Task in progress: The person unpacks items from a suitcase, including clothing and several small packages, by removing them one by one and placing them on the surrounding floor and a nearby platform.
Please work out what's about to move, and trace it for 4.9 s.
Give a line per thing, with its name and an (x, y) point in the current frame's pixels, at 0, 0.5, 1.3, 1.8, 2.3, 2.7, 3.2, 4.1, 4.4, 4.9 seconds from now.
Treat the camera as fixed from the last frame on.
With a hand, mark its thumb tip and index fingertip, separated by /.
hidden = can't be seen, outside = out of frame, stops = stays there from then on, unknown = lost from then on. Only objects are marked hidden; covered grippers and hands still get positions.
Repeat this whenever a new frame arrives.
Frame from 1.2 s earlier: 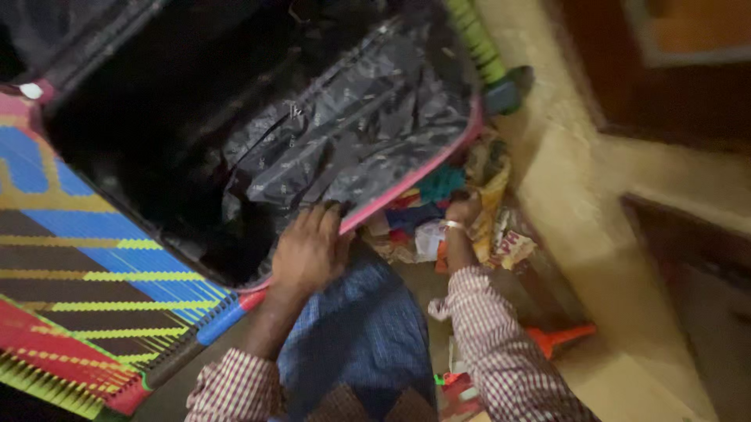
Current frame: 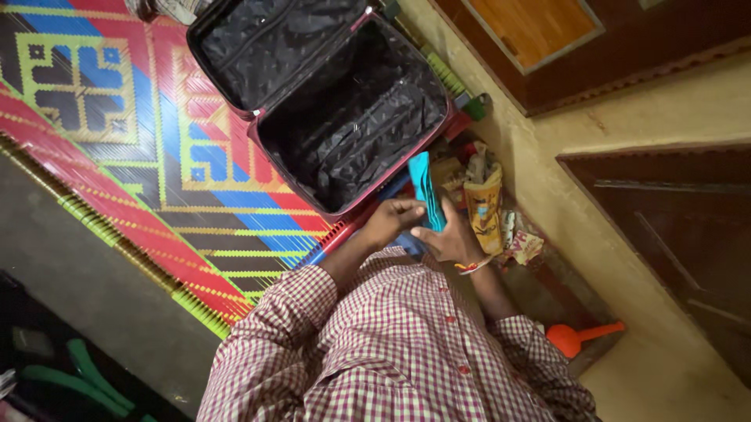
teal printed carry bag: (427, 193) (422, 203) (417, 171) (379, 165) (394, 194) (406, 153) (439, 48) (382, 124) (373, 133) (366, 138)
left hand: (420, 210)/(429, 211) (424, 202)/(427, 203) (373, 147)/(377, 164) (398, 169)/(391, 184) (390, 181)/(364, 197) (328, 139)/(329, 137) unknown
right hand: (415, 231)/(428, 191) (425, 210)/(437, 186) (482, 175)/(471, 185) (420, 190)/(428, 172) (460, 152)/(458, 149) (515, 111)/(514, 105) (562, 107)/(567, 104) (362, 213)/(367, 214) (357, 217)/(361, 218) (387, 162)/(390, 159)

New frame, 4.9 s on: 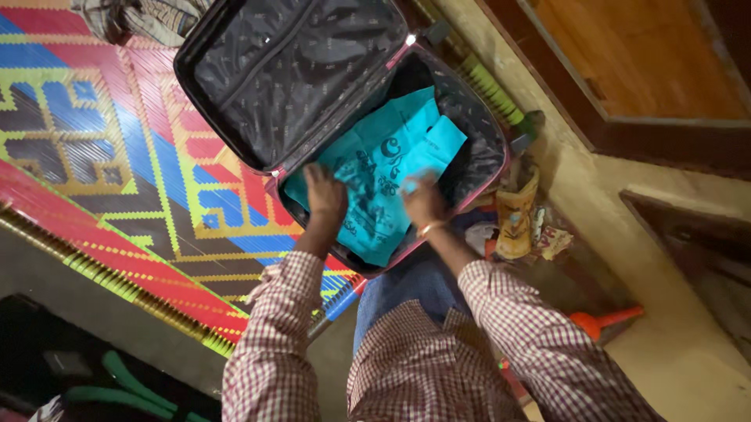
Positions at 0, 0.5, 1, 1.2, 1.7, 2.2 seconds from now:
teal printed carry bag: (381, 170) (395, 172) (388, 156) (385, 154) (386, 160) (385, 160)
left hand: (341, 190)/(334, 185) (398, 121)/(396, 108) (391, 150)/(393, 122) (398, 191)/(380, 156) (371, 220)/(343, 176) (376, 209)/(364, 195)
right hand: (404, 193)/(408, 190) (442, 177)/(449, 175) (436, 162)/(454, 146) (421, 178)/(418, 157) (431, 180)/(436, 148) (436, 261)/(437, 250)

